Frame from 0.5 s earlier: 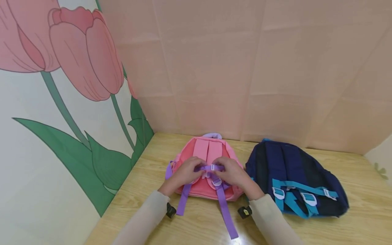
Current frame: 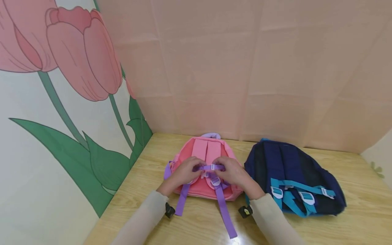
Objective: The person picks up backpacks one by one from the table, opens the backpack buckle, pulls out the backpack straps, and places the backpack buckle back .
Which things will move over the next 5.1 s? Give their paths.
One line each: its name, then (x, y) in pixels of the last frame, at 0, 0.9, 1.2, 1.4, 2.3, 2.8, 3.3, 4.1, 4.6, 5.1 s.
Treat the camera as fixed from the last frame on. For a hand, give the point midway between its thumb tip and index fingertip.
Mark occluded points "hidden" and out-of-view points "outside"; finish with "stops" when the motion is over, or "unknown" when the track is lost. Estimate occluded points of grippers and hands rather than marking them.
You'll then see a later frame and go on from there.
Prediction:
purple chest strap of the pink backpack: (210, 167) (212, 168) (213, 168) (213, 168) (214, 169) (215, 169) (216, 170) (218, 173) stops
right hand: (220, 169) (224, 170) (225, 170) (226, 170) (229, 170) (231, 171) (234, 173) (237, 176) (237, 178) (240, 178)

